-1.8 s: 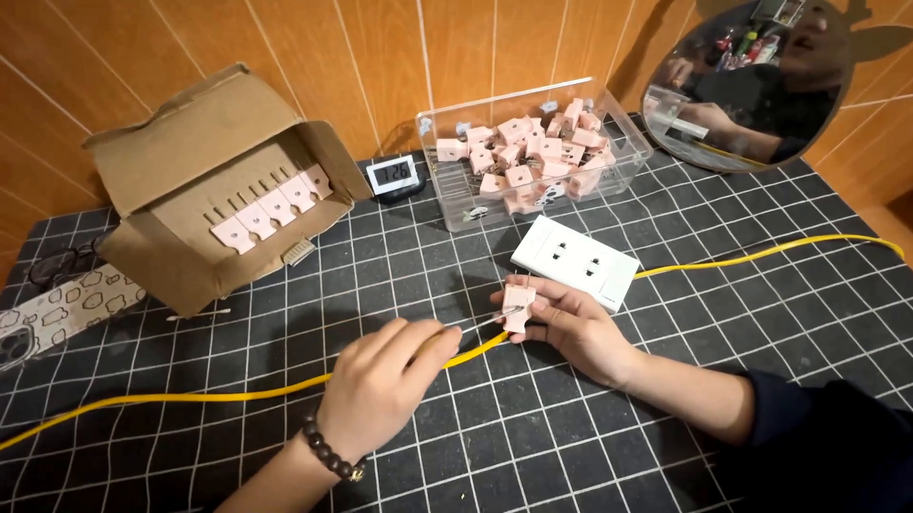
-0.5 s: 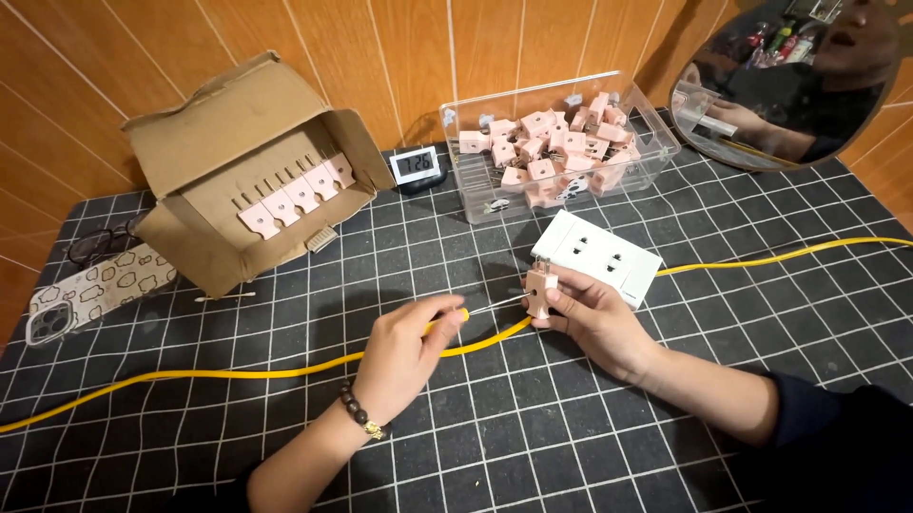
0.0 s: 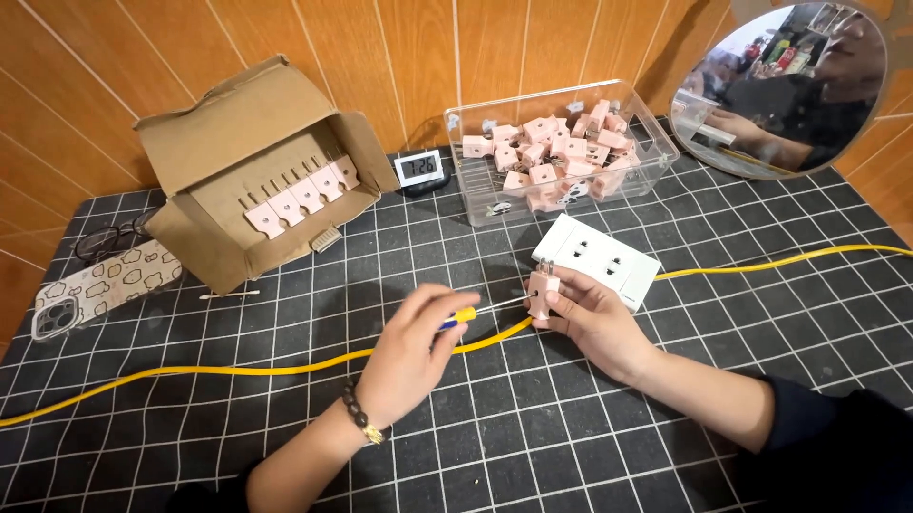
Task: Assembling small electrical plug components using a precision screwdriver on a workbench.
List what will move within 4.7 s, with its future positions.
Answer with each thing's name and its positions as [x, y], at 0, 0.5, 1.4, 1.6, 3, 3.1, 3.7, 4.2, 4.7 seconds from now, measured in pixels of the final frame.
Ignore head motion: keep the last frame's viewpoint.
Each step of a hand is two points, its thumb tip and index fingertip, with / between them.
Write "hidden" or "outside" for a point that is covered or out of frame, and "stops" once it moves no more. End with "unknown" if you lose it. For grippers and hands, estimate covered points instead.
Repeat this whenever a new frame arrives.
yellow-handled screwdriver: [466, 313] [463, 309] [461, 311] [462, 315] [460, 318] [460, 324] [442, 301] [482, 363] [484, 358]
pink plug cover half: [538, 295] [536, 300] [538, 297] [537, 296] [536, 300] [539, 305] [496, 300] [494, 290] [494, 290]
pink plug base half: [549, 295] [548, 301] [548, 296] [549, 295] [547, 299] [548, 304] [546, 304] [546, 308] [591, 259]
white power socket: [596, 261] [596, 261] [596, 261] [596, 261] [596, 261] [596, 261] [596, 261] [596, 261] [628, 240]
left hand: [460, 320]/[471, 293] [453, 310]/[462, 292] [453, 317]/[466, 292] [456, 312]/[466, 297] [454, 311]/[460, 307] [452, 314]/[455, 312] [442, 311]/[439, 298] [477, 366]/[474, 349] [479, 364]/[478, 349]
right hand: [544, 295]/[537, 265] [543, 300]/[538, 270] [540, 297]/[534, 270] [541, 297]/[534, 271] [540, 296]/[533, 277] [540, 296]/[533, 281] [549, 286]/[531, 280] [552, 289]/[528, 280] [592, 255]/[590, 241]

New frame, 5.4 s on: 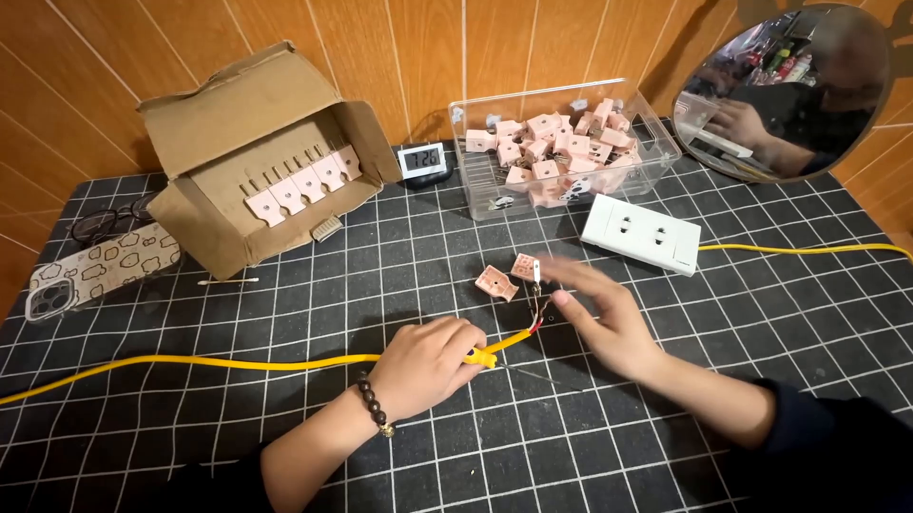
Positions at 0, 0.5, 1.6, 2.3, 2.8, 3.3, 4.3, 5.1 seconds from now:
yellow-handled screwdriver: [486, 359] [492, 357] [469, 313] [472, 311] [470, 311] [467, 304] [453, 309] [467, 391]
yellow cable with stripped end: [268, 366] [271, 367] [271, 374] [273, 366] [270, 363] [269, 364] [235, 317] [238, 317]
metal plug prong: [536, 274] [553, 291] [551, 304] [552, 295] [550, 296] [554, 293] [544, 309] [507, 354]
left hand: [478, 364]/[478, 347] [495, 368]/[499, 326] [452, 321]/[477, 316] [470, 320]/[480, 293] [463, 307]/[474, 300] [470, 313]/[466, 296] [457, 304]/[447, 276] [485, 347]/[495, 337]
right hand: [553, 294]/[535, 268] [558, 292]/[540, 292] [561, 289]/[543, 294] [563, 284]/[551, 283] [561, 286]/[549, 287] [567, 275]/[554, 271] [550, 303]/[549, 303] [530, 318]/[521, 275]

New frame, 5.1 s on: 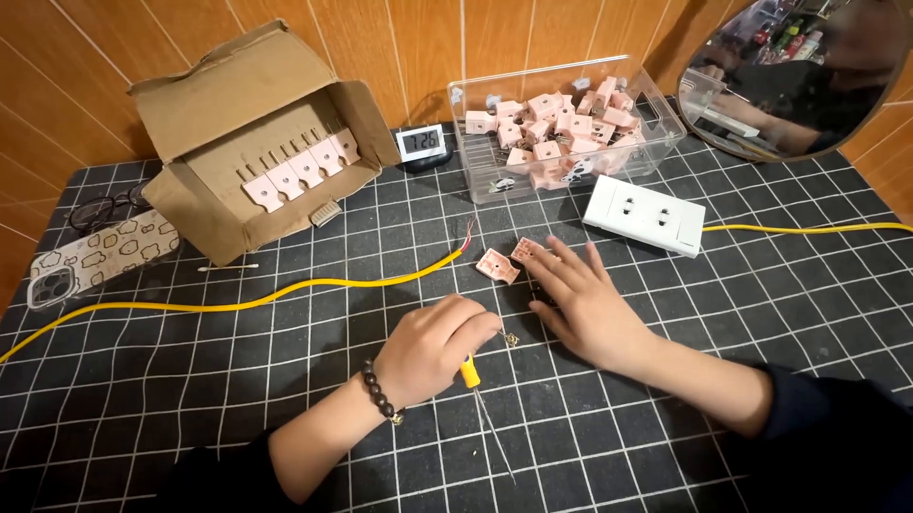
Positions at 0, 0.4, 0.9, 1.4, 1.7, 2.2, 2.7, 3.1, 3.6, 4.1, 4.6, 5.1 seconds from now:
yellow-handled screwdriver: [471, 376] [470, 375] [464, 379] [467, 390] [473, 395] [484, 392] [484, 393] [489, 388] [471, 305] [478, 311] [487, 314] [485, 315]
pink plug base half: [526, 252] [543, 266] [519, 300] [527, 354] [526, 348] [526, 350] [525, 351] [524, 349] [545, 291] [556, 282] stops
metal plug prong: [511, 339] [510, 336] [511, 332] [519, 337] [521, 345] [519, 344] [517, 344] [515, 339] [536, 278] [546, 267] stops
left hand: [488, 332]/[499, 323] [492, 337]/[497, 323] [495, 338]/[502, 323] [496, 343]/[507, 334] [500, 347]/[511, 340] [495, 341]/[509, 337] [494, 340]/[510, 338] [488, 337]/[506, 333] [480, 316]/[469, 282] [481, 320]/[480, 302] [483, 321]/[486, 309] [486, 322]/[493, 305]
right hand: [533, 303]/[524, 260] [546, 285]/[556, 249] [537, 315]/[533, 286] [531, 368]/[511, 359] [520, 371]/[506, 359] [518, 364]/[500, 353] [516, 363]/[498, 350] [518, 352]/[499, 343] [539, 294]/[524, 279] [545, 285]/[535, 264] [548, 286]/[545, 267] [550, 290]/[544, 270]

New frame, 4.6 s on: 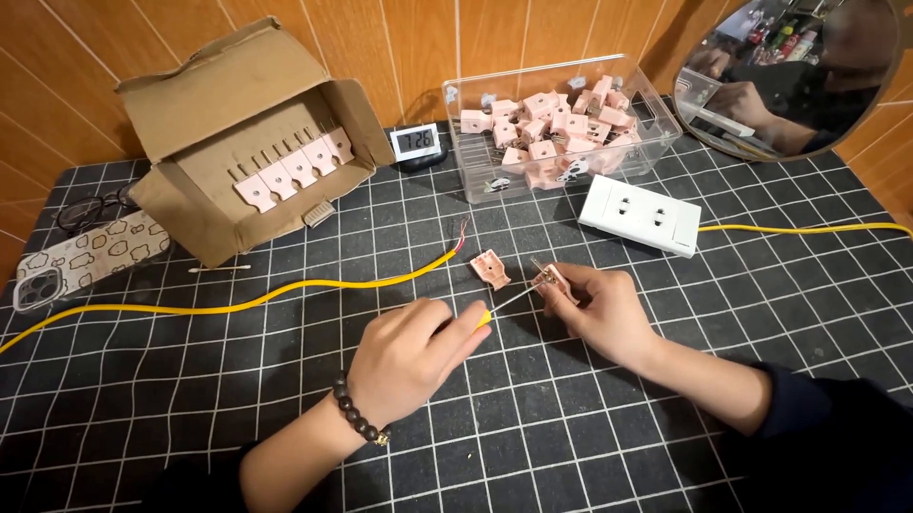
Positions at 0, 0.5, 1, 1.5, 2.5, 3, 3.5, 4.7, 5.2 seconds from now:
yellow-handled screwdriver: [482, 318] [480, 319] [482, 323] [486, 319] [484, 320] [488, 313] [483, 303] [443, 291] [444, 304]
pink plug base half: [555, 284] [555, 287] [556, 286] [558, 285] [552, 291] [552, 285] [549, 278] [592, 233] [587, 249]
left hand: [477, 324]/[481, 312] [481, 325]/[488, 308] [487, 333]/[483, 313] [482, 334]/[488, 312] [489, 332]/[479, 315] [481, 324]/[484, 310] [478, 324]/[477, 306] [444, 293]/[457, 268] [476, 315]/[478, 316]
right hand: [544, 288]/[541, 268] [546, 292]/[540, 272] [547, 291]/[543, 272] [550, 289]/[548, 270] [539, 299]/[537, 283] [539, 292]/[537, 273] [535, 287]/[537, 283] [584, 224]/[569, 237] [581, 235]/[570, 246]

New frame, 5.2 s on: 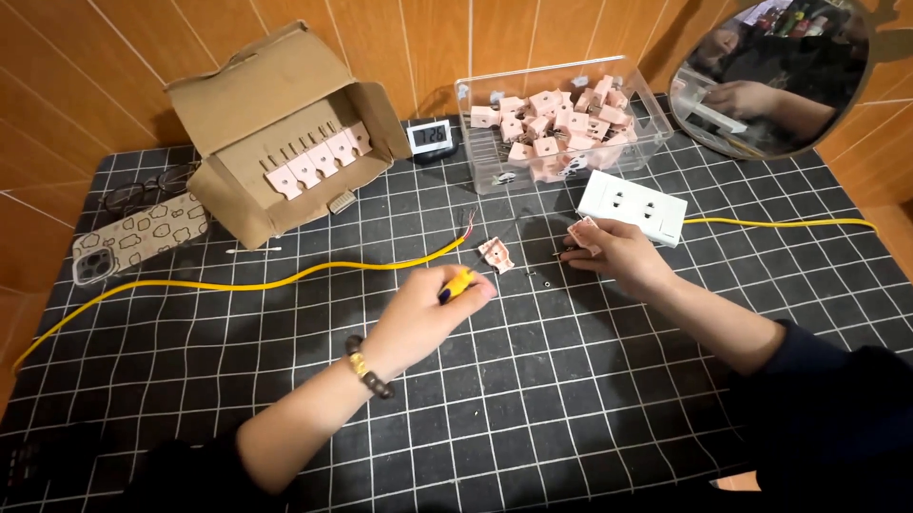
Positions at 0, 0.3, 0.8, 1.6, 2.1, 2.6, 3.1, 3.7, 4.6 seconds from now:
yellow-handled screwdriver: [461, 281] [492, 273] [485, 283] [490, 294] [490, 295] [488, 292] [488, 292] [479, 282] [493, 301]
pink plug base half: [585, 235] [586, 239] [574, 250] [546, 293] [546, 294] [547, 298] [545, 300] [565, 288] [542, 315]
metal plug prong: hidden hidden hidden hidden hidden [532, 287] [532, 284] [558, 268] [532, 298]
metal plug prong: [561, 256] [561, 254] [523, 277] hidden hidden hidden hidden [521, 306] [526, 304]
left hand: [488, 289]/[489, 291] [516, 278]/[510, 291] [496, 282]/[507, 267] [500, 297]/[508, 283] [501, 296]/[510, 285] [504, 294]/[511, 282] [508, 289]/[512, 283] [510, 300]/[517, 285] [511, 300]/[519, 293]
right hand: [579, 223]/[570, 232] [582, 226]/[572, 234] [569, 236]/[555, 249] [543, 277]/[524, 286] [536, 289]/[524, 301] [535, 292]/[527, 311] [537, 288]/[526, 308] [567, 273]/[549, 299] [535, 305]/[522, 321]

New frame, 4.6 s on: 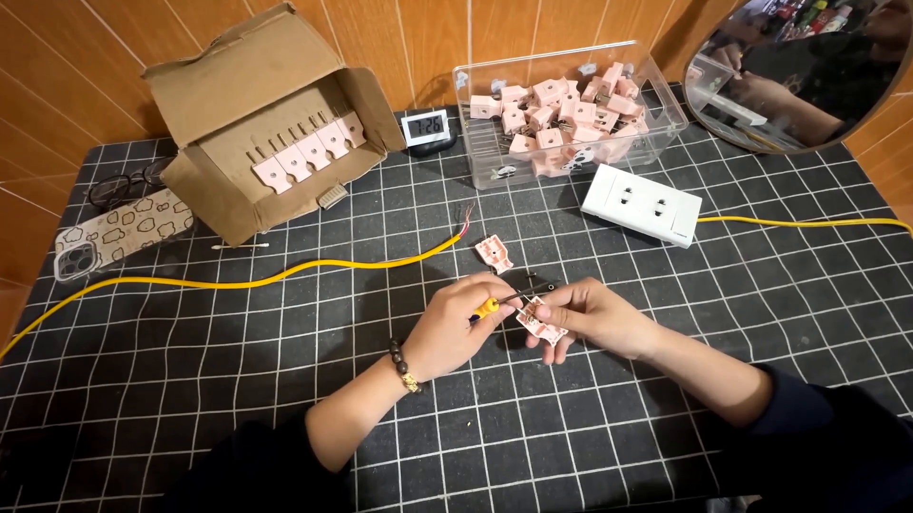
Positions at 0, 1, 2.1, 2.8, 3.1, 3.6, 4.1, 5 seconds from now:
yellow-handled screwdriver: [489, 306] [495, 282] [493, 290] [504, 284] [505, 287] [480, 262] [460, 255] [456, 257]
pink plug cover half: [494, 254] [494, 254] [494, 254] [494, 254] [494, 254] [494, 254] [494, 254] [501, 282]
pink plug base half: [542, 322] [552, 290] [566, 272] [573, 265] [566, 270] [578, 259] [588, 251] [573, 264]
metal plug prong: [532, 304] [549, 269] [565, 253] [572, 248] [565, 252] [582, 238] [593, 231] [576, 245]
metal plug prong: [522, 312] [538, 275] [555, 256] [562, 251] [556, 255] [569, 239] [582, 231] [563, 246]
left hand: [508, 306]/[517, 299] [498, 292]/[487, 265] [498, 290]/[497, 285] [506, 300]/[513, 280] [505, 301]/[510, 282] [478, 270]/[485, 254] [456, 264]/[456, 250] [504, 309]/[508, 277]
right hand: [534, 311]/[521, 328] [541, 290]/[532, 293] [557, 271]/[551, 258] [561, 267]/[561, 249] [557, 271]/[558, 253] [572, 256]/[562, 247] [584, 241]/[570, 245] [569, 253]/[556, 259]

